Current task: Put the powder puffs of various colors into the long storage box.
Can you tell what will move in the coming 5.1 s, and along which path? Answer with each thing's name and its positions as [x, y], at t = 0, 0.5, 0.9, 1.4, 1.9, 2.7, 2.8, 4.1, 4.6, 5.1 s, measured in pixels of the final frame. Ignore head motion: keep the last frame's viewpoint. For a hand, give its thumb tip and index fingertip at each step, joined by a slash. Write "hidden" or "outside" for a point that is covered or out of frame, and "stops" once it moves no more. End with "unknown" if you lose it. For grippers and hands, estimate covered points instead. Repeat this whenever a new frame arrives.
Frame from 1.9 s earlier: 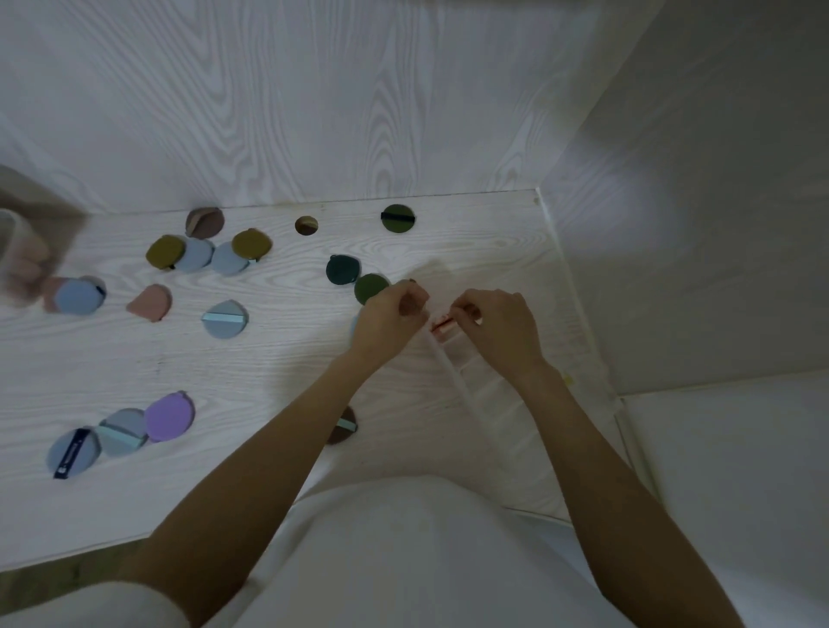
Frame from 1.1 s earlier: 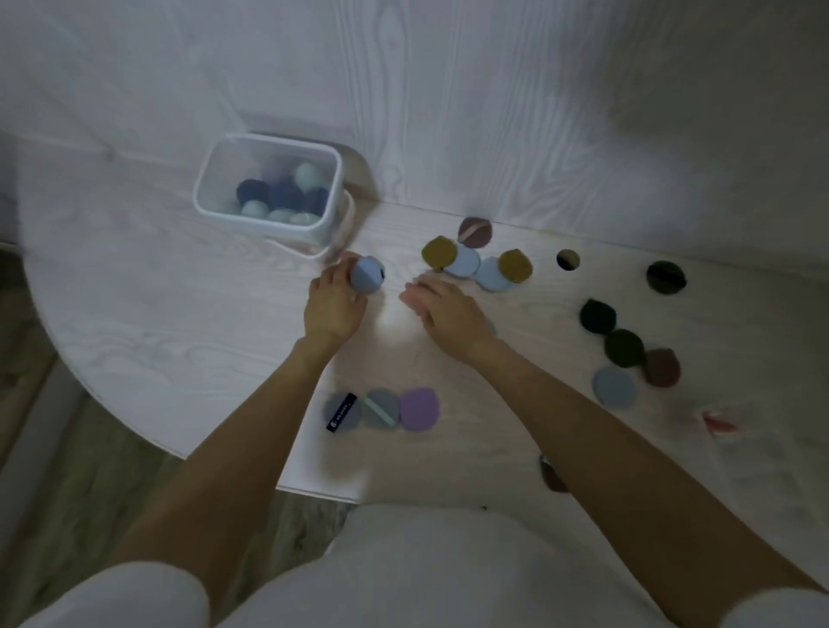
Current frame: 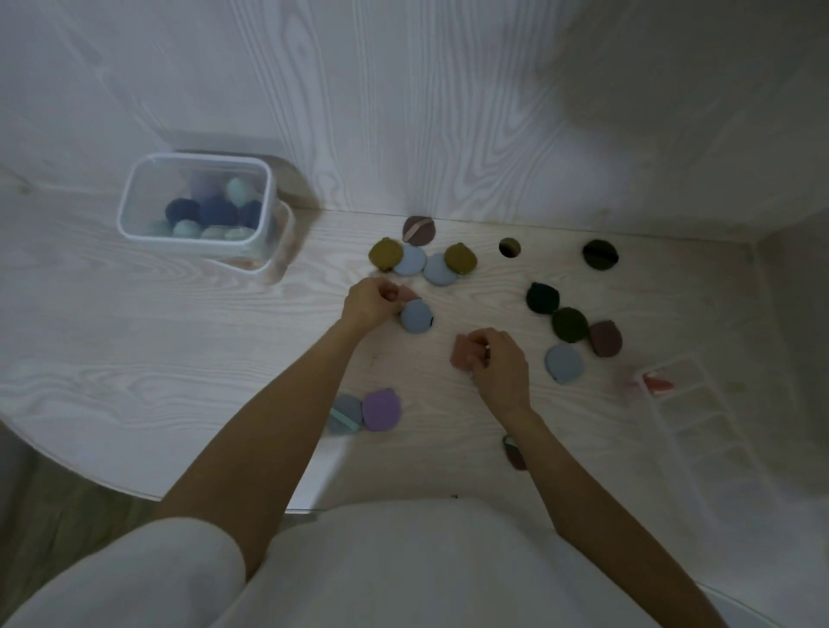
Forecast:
pink powder puff: [405, 295] [522, 335] [730, 389] [707, 379] [704, 386] [684, 377] [681, 375] [666, 380] stops
pink teardrop powder puff: [465, 351] [578, 379] [784, 428] [765, 400] [756, 410] [746, 385] [728, 379] [668, 375] stops
blue powder puff with light ribbon: [490, 370] [490, 370] [490, 370] [490, 370] [490, 370] [490, 370] [490, 370] [490, 370] [490, 370] [468, 380]
left hand: [403, 304]/[395, 295] [497, 330]/[500, 321] [715, 370]/[697, 367] [672, 369]/[667, 357] [697, 377]/[687, 364] [661, 377]/[666, 367] [657, 376]/[663, 366] [661, 375]/[654, 367] [416, 400]/[419, 385] [390, 336]/[378, 318]
right hand: [477, 357]/[471, 342] [573, 381]/[575, 370] [766, 433]/[773, 413] [746, 403]/[748, 388] [742, 412]/[744, 398] [743, 385]/[739, 377] [722, 377]/[718, 371] [664, 369]/[682, 366] [520, 398]/[509, 365] [469, 384]/[471, 372]

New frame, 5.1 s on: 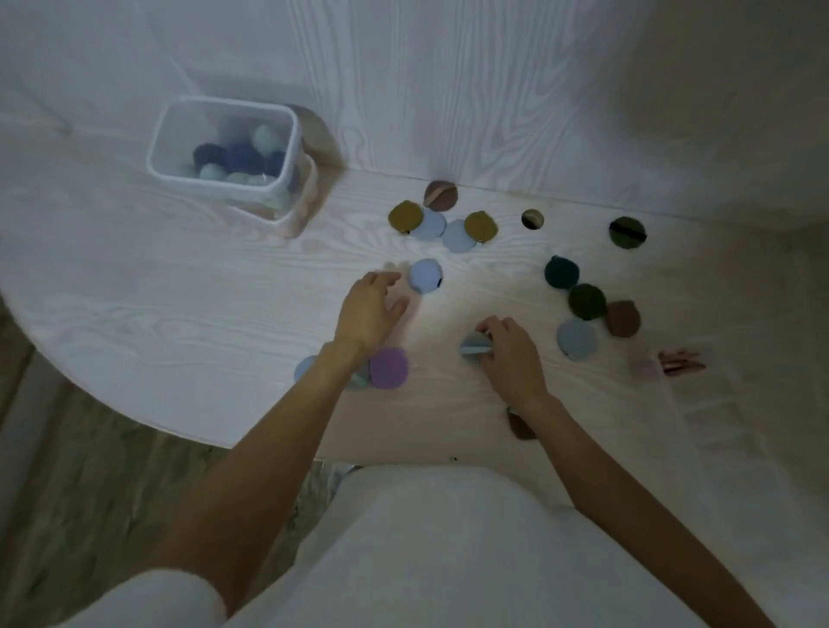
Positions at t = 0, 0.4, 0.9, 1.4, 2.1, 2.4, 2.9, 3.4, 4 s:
blue powder puff with dark tab: [425, 276] [456, 286] [708, 388] [683, 379] [688, 384] [683, 388] [683, 388] [683, 388] hidden
blue powder puff with light ribbon: [477, 348] [534, 369] [789, 441] [788, 402] [698, 393] [690, 398] [693, 399] [693, 399] hidden
plain grey-blue powder puff: [576, 339] [576, 339] [576, 339] [576, 339] [576, 339] [576, 339] [576, 339] [588, 347] [718, 402]
light blue powder puff: [459, 236] [459, 236] [459, 236] [459, 236] [459, 236] [459, 236] [459, 236] [458, 235] [580, 341]
left hand: [403, 297]/[392, 279] [460, 288]/[453, 282] [706, 378]/[709, 367] [697, 376]/[687, 364] [677, 386]/[697, 367] [659, 369]/[676, 339] [514, 317]/[520, 311] [466, 242]/[460, 220] [590, 344]/[584, 328]
right hand: [477, 352]/[481, 340] [529, 368]/[543, 364] outside/[818, 432] [811, 406]/[808, 395] [717, 380]/[714, 377] [706, 376]/[700, 376] [593, 352]/[585, 320] [586, 344]/[591, 330] [716, 400]/[725, 393]

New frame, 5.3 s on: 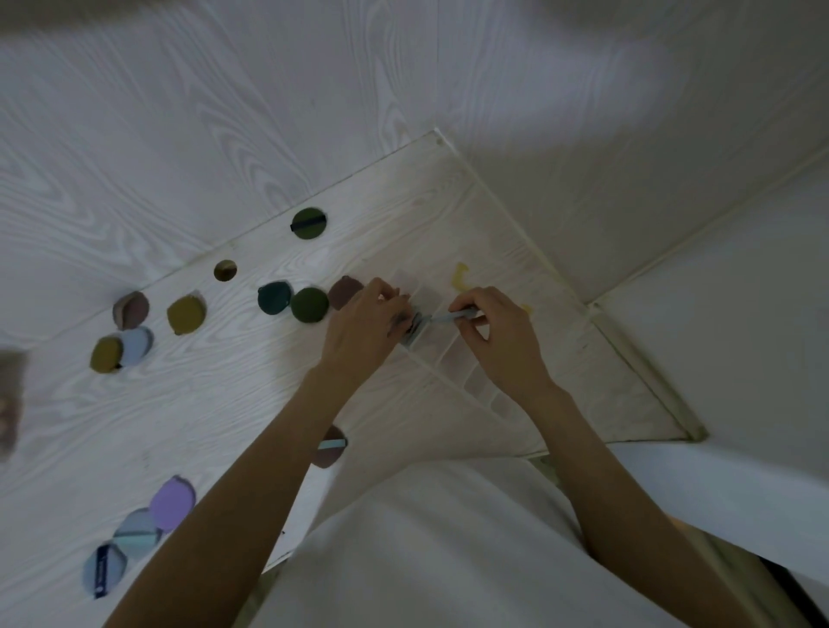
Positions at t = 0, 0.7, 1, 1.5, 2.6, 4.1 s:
plain grey-blue powder puff: [453, 315] [449, 304] [433, 306] [413, 321] [402, 315] hidden
light blue powder puff: [412, 324] [410, 318] [404, 317] [400, 313] [391, 304] hidden
left hand: [406, 321]/[403, 311] [418, 323]/[411, 303] [411, 326]/[412, 312] [405, 319]/[404, 301] [399, 312]/[396, 293] [119, 561]/[102, 532]
right hand: [459, 315]/[454, 309] [461, 300]/[454, 294] [448, 293]/[439, 289] [416, 305]/[406, 302] [396, 317]/[402, 310] [144, 371]/[150, 362]

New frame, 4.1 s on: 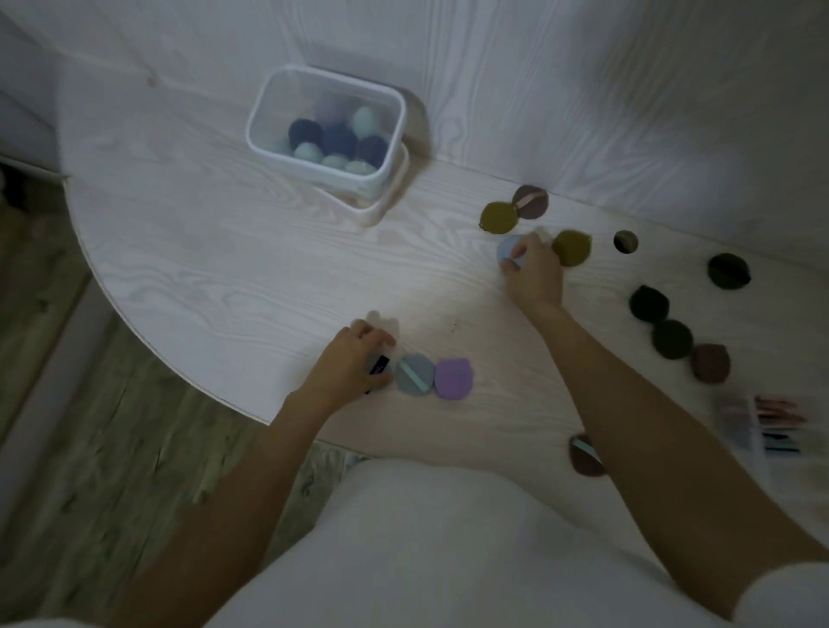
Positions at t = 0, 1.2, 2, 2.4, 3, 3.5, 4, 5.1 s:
pink powder puff: [779, 413] hidden hidden hidden [686, 371] [636, 348] hidden [639, 348]
pink teardrop powder puff: [775, 404] hidden hidden hidden [686, 364] [635, 342] hidden [638, 342]
blue powder puff with dark tab: [781, 439] hidden hidden hidden [691, 391] [642, 371] hidden [648, 367]
blue powder puff with light ribbon: [785, 448] hidden hidden hidden [689, 399] [641, 379] hidden hidden
plain grey-blue powder puff: hidden hidden hidden hidden [666, 391] [627, 375] hidden hidden
light blue powder puff: hidden hidden hidden hidden [662, 369] [622, 351] hidden hidden
light blue powder puff: [512, 250] outside [793, 461] [767, 460] [672, 407] [630, 391] hidden hidden
blue powder puff with black ribbon: [378, 368] outside [811, 475] [822, 479] [688, 411] [640, 392] hidden hidden
blue powder puff with light ribbon: [414, 374] [414, 374] [414, 374] [414, 374] [414, 374] [429, 365] [656, 403] [658, 399]
left hand: [388, 376]/[388, 343] [792, 461]/[792, 449] [793, 459]/[789, 448] [785, 455]/[797, 444] [621, 394]/[628, 370] [446, 378]/[419, 350] [642, 399]/[646, 376] [659, 419]/[658, 411]
right hand: [508, 260]/[515, 256] outside [814, 469]/[800, 460] [805, 468]/[807, 462] [700, 417]/[696, 399] [650, 394]/[649, 372] [655, 392]/[655, 377] [695, 387]/[684, 376]

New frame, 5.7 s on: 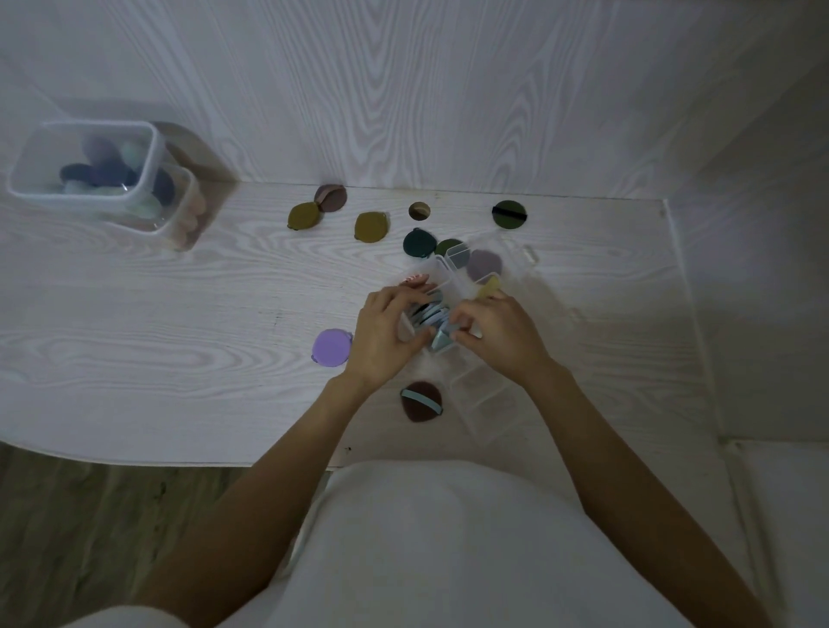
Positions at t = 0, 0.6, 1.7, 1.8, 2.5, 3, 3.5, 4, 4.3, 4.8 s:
pink powder puff: [428, 287] [442, 287] [477, 284] stops
pink teardrop powder puff: [425, 282] [439, 282] [476, 279] stops
blue powder puff with dark tab: [426, 311] [449, 308] [482, 305] stops
blue powder puff with light ribbon: hidden [453, 317] [484, 314] stops
plain grey-blue powder puff: hidden [456, 322] [487, 321] stops
light blue powder puff: hidden [448, 303] [481, 301] stops
blue powder puff with light ribbon: [442, 337] [457, 343] [491, 339] stops
dark teal powder puff: [418, 242] [418, 242] [416, 264] [412, 262] [498, 351] [499, 364] [493, 370] stops
green powder puff with black ribbon: [509, 214] [509, 214] [501, 226] [501, 222] [559, 339] [551, 352] [507, 363] [495, 361] [496, 359] [498, 367]
plain green powder puff: [451, 253] [451, 253] [451, 253] [451, 253] [451, 253] [451, 253] [451, 253] [451, 253] [452, 254] [493, 354]
left hand: [436, 328]/[427, 299] [450, 330]/[416, 275] [412, 262]/[409, 243] [411, 261]/[402, 240] [499, 361]/[507, 341] [509, 369]/[505, 363] [493, 379]/[498, 374] [434, 250]/[428, 237] [452, 259]/[442, 244] [496, 354]/[495, 342]
right hand: [454, 329]/[454, 320] [465, 339]/[467, 341] [504, 232]/[492, 232] [503, 228]/[491, 227] [561, 337]/[566, 325] [559, 357]/[556, 345] [515, 369]/[511, 369] [505, 368]/[503, 358] [509, 366]/[508, 357] [510, 372]/[507, 363]

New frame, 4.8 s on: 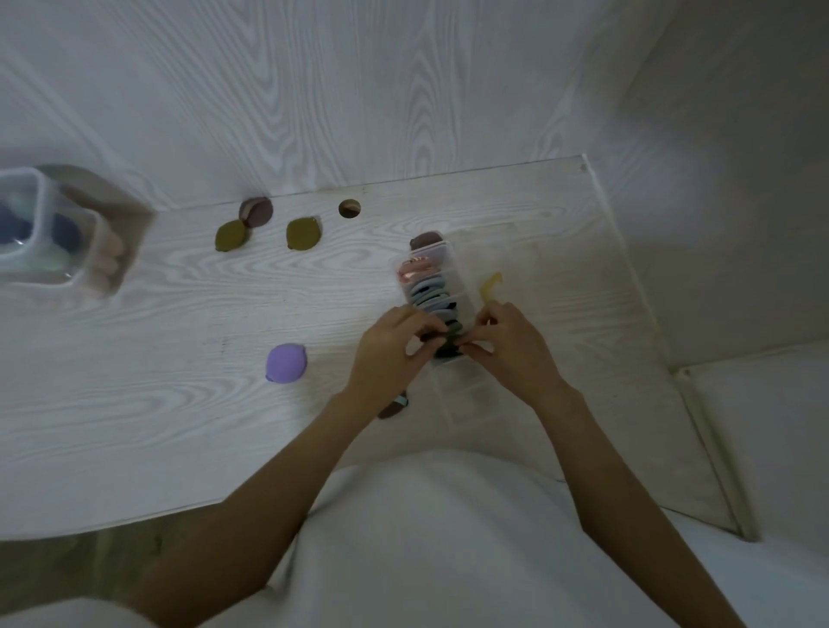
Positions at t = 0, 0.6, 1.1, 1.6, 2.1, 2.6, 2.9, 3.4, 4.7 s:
purple powder puff: [286, 363] [286, 363] [286, 363] [286, 363] [286, 363] [285, 362] [284, 362] [285, 363] [463, 380]
brown powder puff with light blue ribbon: [394, 404] [394, 404] [394, 404] [394, 404] [394, 404] [394, 404] [387, 395] [364, 335] [472, 402]
left hand: [442, 336]/[441, 324] [422, 329]/[418, 315] [430, 334]/[428, 325] [447, 347]/[446, 343] [443, 344]/[446, 338] [323, 347]/[326, 328] [282, 365]/[266, 335] [291, 363]/[279, 353] [471, 366]/[454, 370]
right hand: [463, 350]/[459, 342] [451, 346]/[448, 339] [471, 358]/[462, 349] [470, 348]/[477, 338] [462, 344]/[465, 338] [421, 333]/[423, 326] [373, 398]/[357, 364] [347, 335]/[356, 328] [490, 405]/[484, 399]

